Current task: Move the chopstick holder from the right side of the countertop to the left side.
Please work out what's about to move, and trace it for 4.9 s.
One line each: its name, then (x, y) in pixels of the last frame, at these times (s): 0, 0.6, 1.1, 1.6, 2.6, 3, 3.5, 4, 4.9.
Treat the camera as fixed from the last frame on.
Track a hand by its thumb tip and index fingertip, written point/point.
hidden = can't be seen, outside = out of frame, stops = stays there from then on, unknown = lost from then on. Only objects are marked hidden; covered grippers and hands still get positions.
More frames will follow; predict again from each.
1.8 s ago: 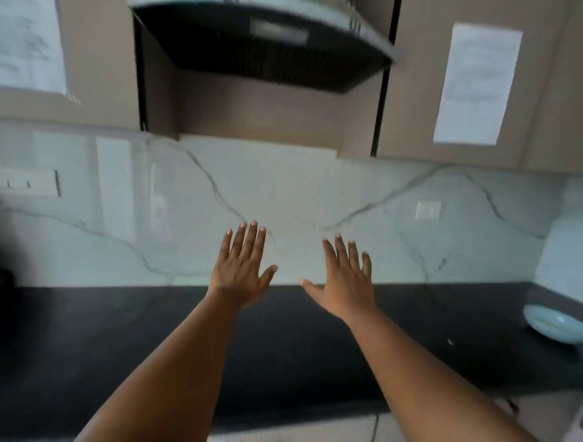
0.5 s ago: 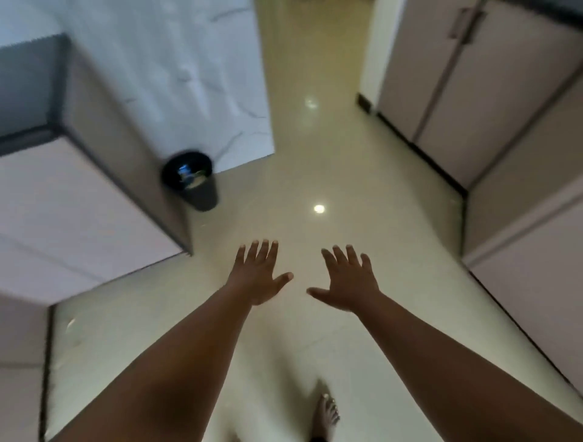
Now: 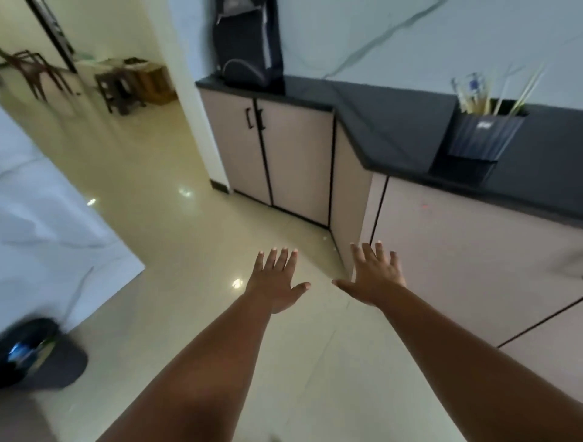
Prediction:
dark ribbed chopstick holder: (485, 133) (485, 133) (485, 133) (475, 136) (149, 288) outside hidden hidden hidden
left hand: (308, 280)/(293, 246) (385, 145)/(377, 117) (465, 107)/(439, 97) (453, 121)/(441, 114) (76, 262)/(101, 259) outside unknown
right hand: (334, 278)/(354, 238) (430, 126)/(464, 100) (511, 97)/(550, 87) (495, 116)/(492, 105) (135, 253)/(141, 249) outside unknown

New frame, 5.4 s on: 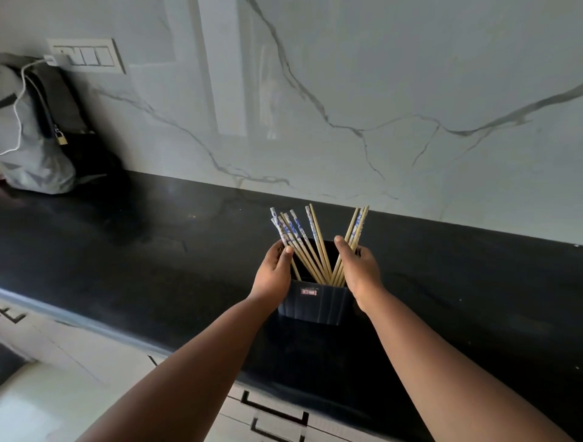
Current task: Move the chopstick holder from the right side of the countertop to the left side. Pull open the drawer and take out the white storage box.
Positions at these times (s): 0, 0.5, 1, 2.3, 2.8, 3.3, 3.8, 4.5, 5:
kitchen drawer with black handle: (275, 407) (275, 407) (275, 407) (281, 426) outside outside stops
left hand: (290, 246)/(286, 238) (262, 325)/(250, 283) (260, 333)/(247, 293) (256, 321)/(246, 293) (252, 322)/(246, 298) (252, 319)/(246, 297) (236, 366)/(233, 322) outside/(212, 424) outside/(193, 441)
right hand: (339, 236)/(344, 248) (306, 323)/(364, 303) outside/(268, 412) outside outside outside outside outside outside

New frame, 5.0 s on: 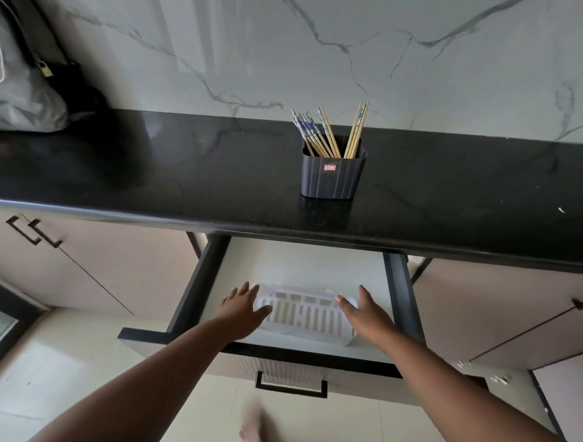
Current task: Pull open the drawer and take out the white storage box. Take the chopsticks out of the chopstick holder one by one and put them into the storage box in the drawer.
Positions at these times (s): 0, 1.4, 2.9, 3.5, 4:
dark ribbed chopstick holder: (332, 171) (329, 170) (310, 182) stops
white slotted storage box: (303, 314) hidden hidden hidden (290, 293)
pair of wooden chopsticks with blue-white ends: hidden (309, 140) (293, 153) (292, 155) (295, 157)
left hand: (270, 304)/(256, 281) (311, 156)/(303, 143) (287, 136)/(271, 135) (284, 140)/(287, 140) (291, 133)/(294, 132)
right hand: (337, 295)/(360, 283) (359, 152)/(360, 159) (302, 158)/(298, 157) (290, 152)/(296, 151) (298, 151)/(295, 151)

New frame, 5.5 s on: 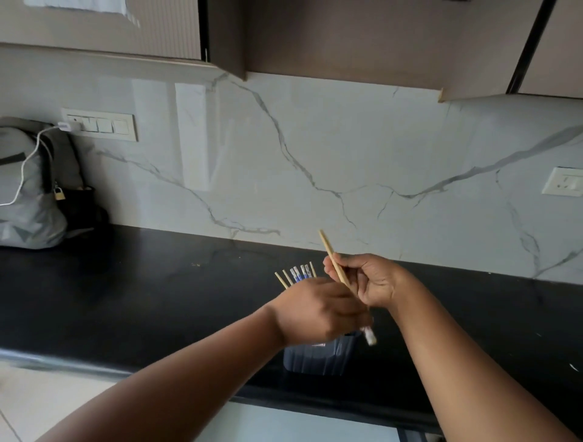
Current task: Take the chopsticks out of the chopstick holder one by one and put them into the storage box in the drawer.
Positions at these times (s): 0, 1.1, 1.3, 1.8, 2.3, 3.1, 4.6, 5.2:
pair of wooden chopsticks with blue-white ends: (347, 286) outside outside outside outside hidden hidden hidden
pair of wooden chopsticks with blue-white ends: (349, 292) (349, 292) (349, 292) (349, 292) (349, 292) (345, 305) (322, 272) (315, 290)
left hand: (359, 310)/(366, 313) (267, 359)/(252, 324) (266, 355)/(250, 322) (267, 354)/(251, 323) (267, 355)/(252, 322) (266, 353)/(250, 318) (300, 270)/(322, 252) (306, 276)/(324, 273)
right hand: (331, 259)/(325, 265) outside outside outside outside (347, 279)/(349, 277) (326, 227)/(326, 221) (315, 231)/(315, 224)

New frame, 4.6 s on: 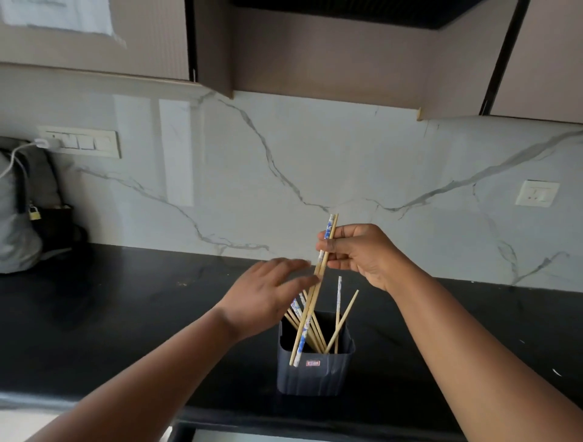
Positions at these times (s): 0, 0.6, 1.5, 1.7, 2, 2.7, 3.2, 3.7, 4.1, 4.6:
pair of wooden chopsticks with blue-white ends: (314, 290) (308, 310) (308, 293) (310, 292) (298, 271) outside outside outside outside outside
left hand: (293, 289)/(314, 270) (300, 295)/(318, 292) (319, 284)/(317, 287) (318, 284)/(317, 288) (303, 262)/(303, 269) (253, 358)/(244, 370) (265, 382)/(244, 352) stops
right hand: (317, 245)/(318, 238) (308, 249)/(307, 242) (315, 242)/(313, 238) (313, 243)/(312, 238) (304, 271)/(305, 264) outside outside outside outside outside

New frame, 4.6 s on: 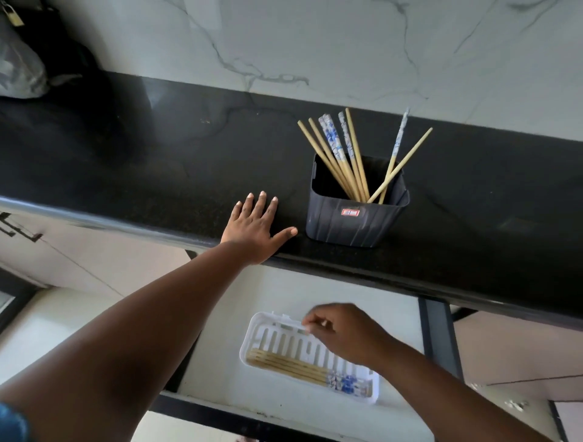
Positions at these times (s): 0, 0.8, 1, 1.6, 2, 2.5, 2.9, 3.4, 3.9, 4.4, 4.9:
pair of wooden chopsticks with blue-white ends: (396, 164) (392, 166) (393, 164) (417, 22) (351, 50) (330, 80) (334, 105) (337, 138) (335, 141) (311, 311) (308, 356)
left hand: (293, 228)/(274, 196) (292, 227)/(272, 194) (292, 227)/(273, 193) (284, 171)/(276, 136) (347, 47)/(370, 24) (349, 25)/(347, 28) (345, 27)/(352, 34) (363, 55)/(358, 80) (340, 73)/(340, 92) (283, 198)/(271, 214) (284, 225)/(270, 196)
right hand: (307, 324)/(302, 324) (384, 157)/(388, 162) (384, 151)/(389, 161) outside outside/(354, 5) (338, 9)/outside (333, 51)/(328, 8) (332, 85)/outside (327, 159)/(335, 149) (311, 326)/(314, 322) (329, 362)/(326, 361)

